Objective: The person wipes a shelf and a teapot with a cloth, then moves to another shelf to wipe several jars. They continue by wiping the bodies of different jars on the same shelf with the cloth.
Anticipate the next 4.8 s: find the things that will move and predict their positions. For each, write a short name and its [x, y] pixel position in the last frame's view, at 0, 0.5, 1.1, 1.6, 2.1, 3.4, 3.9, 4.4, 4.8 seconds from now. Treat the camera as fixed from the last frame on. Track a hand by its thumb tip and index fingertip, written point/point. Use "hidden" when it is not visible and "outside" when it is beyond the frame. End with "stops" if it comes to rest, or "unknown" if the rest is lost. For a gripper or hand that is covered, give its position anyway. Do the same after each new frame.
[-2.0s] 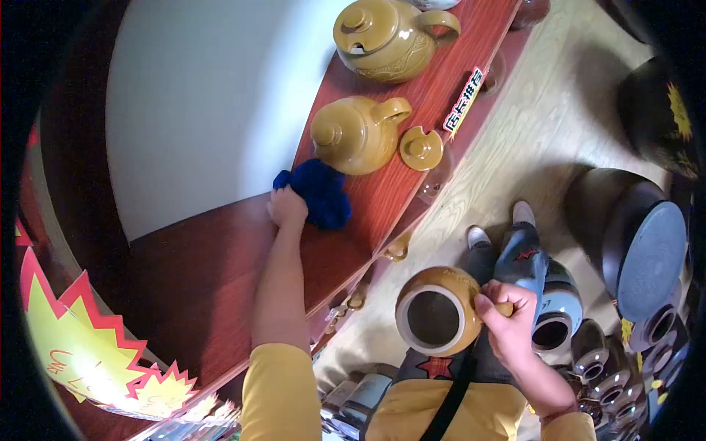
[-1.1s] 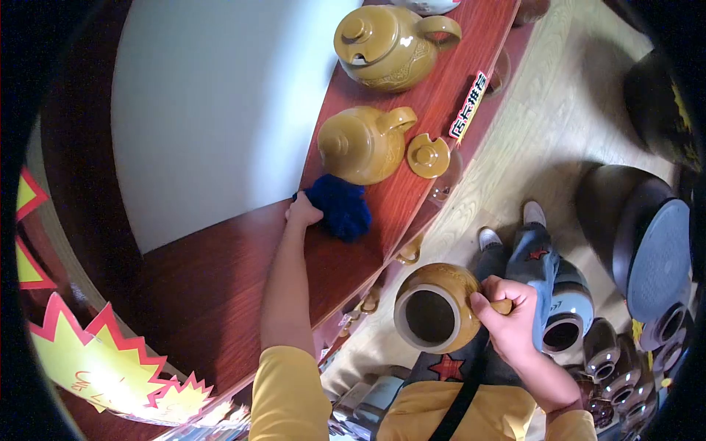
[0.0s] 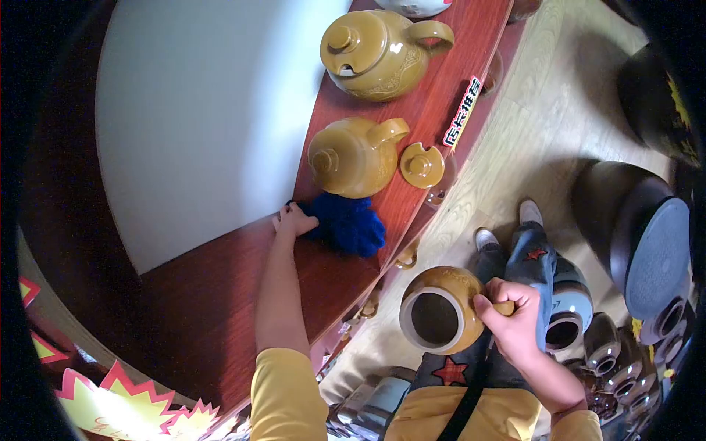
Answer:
blue cloth: [347, 225] [350, 224] [353, 226] [316, 231] [341, 236] [224, 267] [300, 252] [312, 340] [335, 292]
small yellow-brown ceramic teapot: [443, 310] [444, 314] [446, 311] [476, 313] [484, 314] [458, 338] [412, 313] [404, 313] [447, 313]
left hand: [316, 223]/[289, 201] [323, 230]/[298, 212] [323, 230]/[303, 207] [257, 234]/[254, 228] [342, 270]/[328, 260] [211, 271]/[201, 233] [293, 255]/[296, 231] [308, 329]/[305, 299] [329, 299]/[335, 261]
right hand: [473, 299]/[506, 312] [473, 303]/[508, 316] [476, 300]/[509, 313] [507, 301]/[536, 314] [515, 302]/[547, 312] [491, 319]/[523, 328] [441, 293]/[474, 308] [428, 294]/[457, 310] [471, 300]/[498, 314]

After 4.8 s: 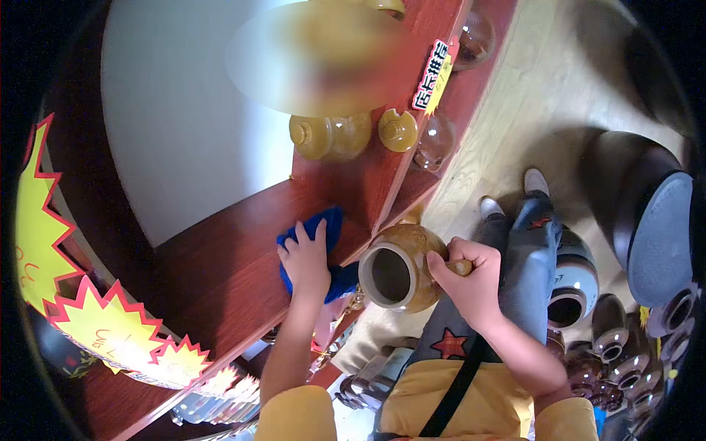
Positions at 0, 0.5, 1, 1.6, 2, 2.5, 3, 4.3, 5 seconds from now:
blue cloth: [320, 251] [333, 195] [364, 242] [466, 224] [453, 212] [398, 291] [401, 291] [407, 304] [372, 313]
small yellow-brown ceramic teapot: [403, 268] [410, 262] [416, 253] [462, 299] [440, 281] [361, 221] [331, 201] stops
left hand: [315, 259]/[320, 223] [345, 206]/[331, 182] [376, 274]/[351, 238] [409, 223]/[450, 203] [416, 247]/[440, 240] [370, 280]/[395, 260] [368, 282]/[395, 264] [376, 304]/[393, 291] [323, 303]/[334, 290]
right hand: [428, 256]/[459, 273] [432, 251]/[462, 271] [450, 233]/[476, 256] [501, 265]/[528, 280] [481, 260]/[501, 280] [376, 207]/[396, 222] [335, 192]/[351, 199] [397, 209]/[408, 186] [411, 157]/[411, 145]

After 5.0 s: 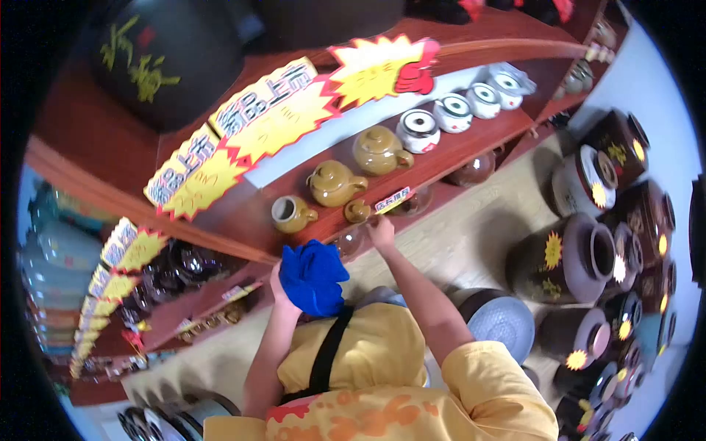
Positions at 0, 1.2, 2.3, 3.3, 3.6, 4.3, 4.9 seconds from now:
blue cloth: [313, 277] [295, 291] [281, 297] [306, 284] [306, 284] [304, 290] [324, 266]
small yellow-brown teapot lid: [357, 211] [292, 207] [281, 206] stops
left hand: [283, 255]/[303, 249] [268, 281]/[283, 266] [252, 290]/[270, 274] [274, 278]/[292, 261] [277, 278]/[294, 259] [273, 283]/[295, 263] [302, 242]/[329, 240]
right hand: [367, 222]/[369, 218] [292, 207]/[298, 196] [278, 209]/[276, 204] [378, 140]/[374, 129] [374, 139]/[373, 128] [379, 153]/[385, 139] [386, 261]/[385, 259]

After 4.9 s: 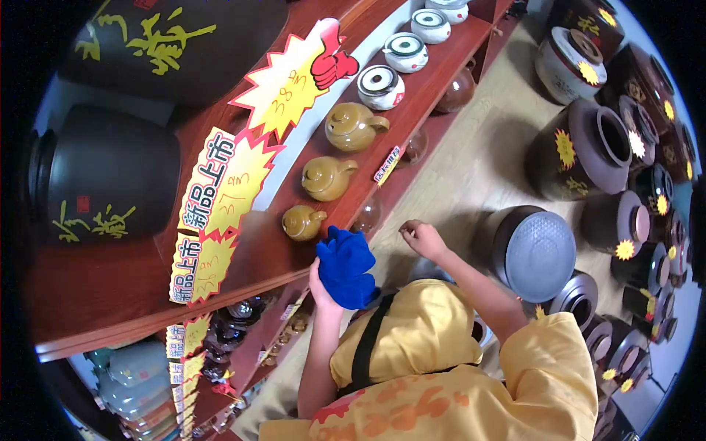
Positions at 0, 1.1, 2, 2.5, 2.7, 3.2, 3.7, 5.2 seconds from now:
blue cloth: [346, 267] [267, 261] [226, 242] [257, 222] [237, 215] [206, 219] [258, 235] [372, 220]
left hand: [318, 256]/[340, 242] [255, 314]/[258, 308] [265, 279]/[255, 276] [275, 279]/[262, 276] [274, 284]/[262, 283] [273, 286]/[263, 286] [259, 284]/[251, 279] [303, 277]/[294, 275]
right hand: [403, 232]/[402, 230] [262, 267]/[259, 259] [215, 278]/[205, 244] [238, 222]/[246, 215] [218, 222]/[221, 211] [187, 239]/[186, 224] [232, 236]/[243, 231] [374, 223]/[374, 228]

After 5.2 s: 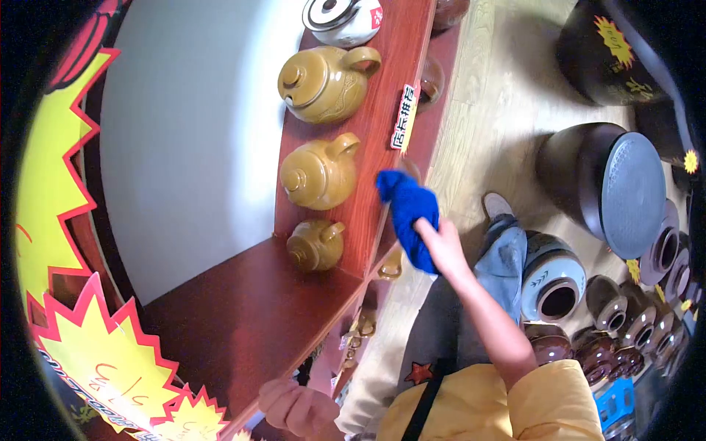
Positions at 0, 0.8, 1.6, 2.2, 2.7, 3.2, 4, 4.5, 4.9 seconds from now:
blue cloth: [411, 215] [379, 306] [384, 378] [362, 430] outside outside outside outside outside
left hand: [321, 401]/[308, 395] [330, 411]/[332, 407] outside outside outside outside outside outside outside
right hand: [416, 221]/[416, 223] [368, 301]/[369, 306] [374, 376]/[375, 370] [346, 437]/[350, 416] outside outside outside outside outside

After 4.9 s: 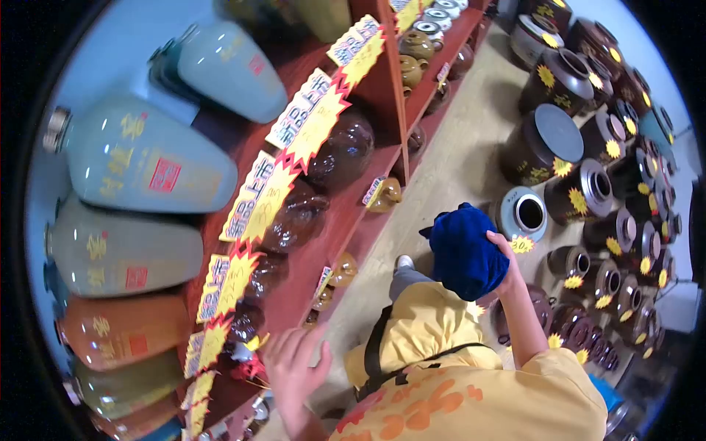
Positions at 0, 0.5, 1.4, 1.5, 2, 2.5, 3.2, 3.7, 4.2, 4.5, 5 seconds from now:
blue cloth: [466, 251] [443, 244] [419, 288] [419, 283] [417, 242] [403, 196] [379, 231] [399, 188] [380, 229] [398, 194] [372, 248]
left hand: [322, 343]/[321, 330] [363, 285]/[368, 277] [369, 278]/[370, 272] [374, 257]/[375, 252] [377, 198]/[373, 190] [366, 195]/[367, 189] [365, 202]/[366, 196] [382, 188]/[387, 174] [379, 191]/[381, 177] [370, 182]/[370, 179] [365, 190]/[367, 189]
right hand: [489, 232]/[462, 229] [455, 247]/[439, 245] [418, 295]/[418, 290] [415, 288]/[415, 283] [409, 245]/[409, 241] [390, 197]/[402, 178] [376, 234]/[381, 221] [386, 193]/[393, 172] [370, 229]/[380, 213] [379, 198]/[388, 177] [358, 253]/[363, 230]

